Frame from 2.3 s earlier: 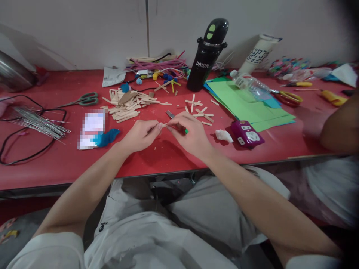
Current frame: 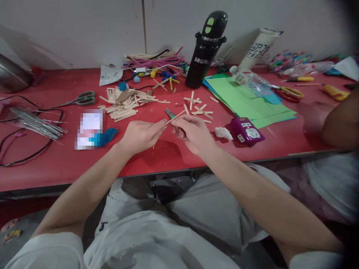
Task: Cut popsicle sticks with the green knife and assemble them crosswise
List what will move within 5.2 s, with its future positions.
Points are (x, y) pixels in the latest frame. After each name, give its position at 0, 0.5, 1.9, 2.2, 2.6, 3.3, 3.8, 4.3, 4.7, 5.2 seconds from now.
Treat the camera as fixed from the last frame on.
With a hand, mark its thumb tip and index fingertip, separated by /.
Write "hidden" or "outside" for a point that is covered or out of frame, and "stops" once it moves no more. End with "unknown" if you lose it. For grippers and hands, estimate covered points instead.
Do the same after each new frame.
green utility knife: (173, 117) (173, 117) (173, 117) (173, 117) (173, 117) (173, 117) (173, 117) (173, 117) (173, 117) (181, 120)
wooden popsicle stick: (174, 118) (172, 115) (173, 120) (173, 121) (173, 119) (174, 120) (169, 112) (168, 120) (167, 122) (157, 126)
left hand: (161, 129)/(164, 123) (158, 125)/(161, 117) (158, 126)/(165, 119) (160, 128)/(165, 121) (160, 127)/(164, 119) (160, 129)/(166, 121) (160, 123)/(157, 129) (159, 123)/(159, 126) (161, 125)/(159, 133) (155, 124)/(141, 131)
right hand: (172, 122)/(175, 127) (170, 127)/(169, 123) (170, 123)/(172, 125) (172, 125)/(173, 127) (174, 120)/(173, 123) (171, 124)/(174, 126) (171, 125)/(176, 130) (172, 116)/(174, 119) (170, 118)/(172, 116) (181, 124)/(182, 125)

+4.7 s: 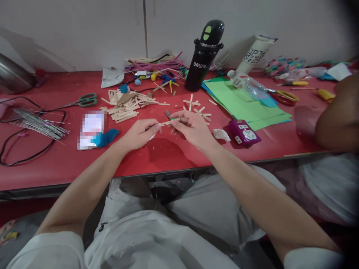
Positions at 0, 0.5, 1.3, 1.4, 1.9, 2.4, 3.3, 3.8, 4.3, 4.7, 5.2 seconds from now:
green utility knife: (172, 118) (181, 121) (173, 132) (174, 132) (170, 133) (168, 135) (167, 138) (167, 136) (167, 135) stops
wooden popsicle stick: (167, 123) (158, 127) (146, 129) stops
left hand: (161, 126)/(159, 134) (155, 125)/(142, 132) (144, 126)/(133, 129) (144, 127)/(134, 129) (146, 119)/(134, 125) (147, 120)/(136, 127) (150, 121)/(140, 129) (147, 119)/(136, 125) stops
right hand: (170, 120)/(172, 118) (180, 126)/(182, 127) (171, 133)/(175, 140) (172, 132)/(176, 140) (170, 134)/(177, 142) (168, 136)/(174, 144) (168, 139)/(173, 147) (169, 137)/(178, 146) stops

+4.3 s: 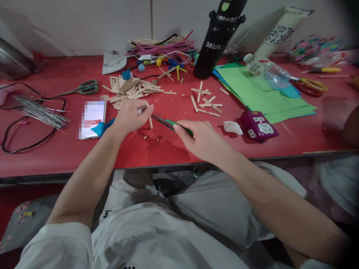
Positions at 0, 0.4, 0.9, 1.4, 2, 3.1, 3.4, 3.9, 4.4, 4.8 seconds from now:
green utility knife: (174, 125) (174, 125) (171, 126) (172, 125) (170, 125) (170, 124) (172, 124) (172, 125) (173, 126) (175, 134)
right hand: (175, 127)/(184, 137) (175, 127)/(184, 136) (173, 128)/(184, 137) (174, 128)/(183, 137) (173, 129)/(174, 136) (174, 129)/(173, 132) (176, 129)/(177, 135) (177, 130)/(177, 136) (177, 131)/(179, 137) (181, 138)/(182, 144)

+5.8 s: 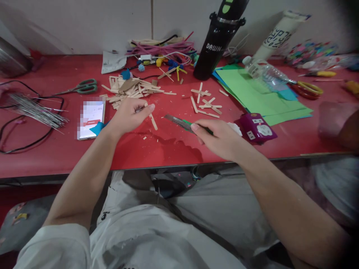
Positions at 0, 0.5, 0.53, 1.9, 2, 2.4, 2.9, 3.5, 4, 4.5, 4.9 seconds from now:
green utility knife: (189, 125) (188, 122) (187, 122) (198, 117) (201, 117) (189, 124) (178, 125) stops
left hand: (153, 107)/(136, 114) (158, 111)/(144, 120) (159, 112)/(145, 120) (149, 105)/(149, 110) (150, 106)/(148, 110) (151, 106)/(149, 110) (148, 105)/(149, 105) (149, 105)/(149, 107) stops
right hand: (192, 126)/(204, 139) (189, 124)/(201, 136) (189, 124)/(201, 136) (205, 113)/(203, 112) (207, 114)/(206, 116) (192, 125)/(191, 127) (219, 108)/(217, 110) (208, 120)/(212, 121) (206, 120)/(212, 120) (230, 102)/(221, 101) (208, 108)/(210, 108)

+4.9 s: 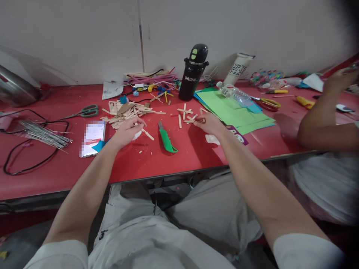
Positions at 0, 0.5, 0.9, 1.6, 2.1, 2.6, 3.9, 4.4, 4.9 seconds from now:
wooden popsicle stick: (148, 134) (147, 134) (147, 134) (163, 133) (167, 126) (174, 123) (173, 136) (169, 128) (165, 124)
popsicle stick cross: (185, 111) (185, 111) (185, 111) (185, 111) (185, 111) (185, 111) (185, 111) (185, 111) (193, 102)
crossed popsicle stick pieces: (192, 120) (192, 120) (192, 120) (175, 121) (176, 120) (176, 118) (178, 128) (183, 124) (183, 124)
crumpled white tissue: (137, 134) (138, 135) (138, 135) (151, 134) (157, 125) (162, 127) (162, 135) (158, 129) (155, 127)
left hand: (144, 125)/(144, 127) (144, 126)/(144, 128) (144, 126)/(144, 128) (162, 124)/(160, 133) (167, 116)/(164, 116) (170, 119)/(166, 123) (176, 128)/(168, 135) (165, 119)/(164, 126) (162, 115)/(161, 123)
right hand: (194, 124)/(195, 123) (196, 123)/(194, 123) (196, 124)/(192, 123) (178, 127)/(179, 123) (180, 124)/(180, 121) (182, 122)/(176, 120) (181, 129)/(180, 126) (193, 115)/(192, 116) (194, 106)/(196, 113)

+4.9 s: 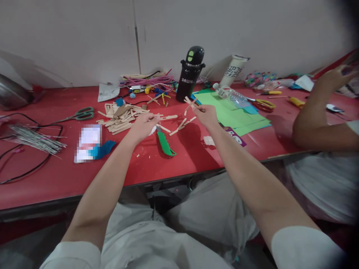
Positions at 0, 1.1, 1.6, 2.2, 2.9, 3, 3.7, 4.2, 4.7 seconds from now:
wooden popsicle stick: (163, 128) (125, 106) (133, 110) stops
popsicle stick cross: (191, 104) (150, 144) (143, 153) (143, 153) (145, 144) (144, 142) (145, 144) stops
crumpled white tissue: (153, 130) (117, 123) (121, 125) (121, 125) (121, 125) (122, 126) (123, 127) (125, 127) (126, 128)
left hand: (160, 118)/(159, 126) (121, 107)/(122, 115) (126, 110)/(126, 118) (126, 110)/(126, 117) (127, 111)/(127, 117) (127, 111)/(127, 117) (131, 110)/(129, 119) (131, 112)/(130, 120) (133, 113)/(132, 121)
right hand: (192, 108)/(193, 115) (156, 147)/(156, 148) (160, 142)/(158, 135) (150, 151)/(157, 151) (157, 145)/(154, 149) (158, 144)/(153, 147) (156, 145)/(158, 153) (153, 145)/(154, 151) (153, 146)/(154, 151)

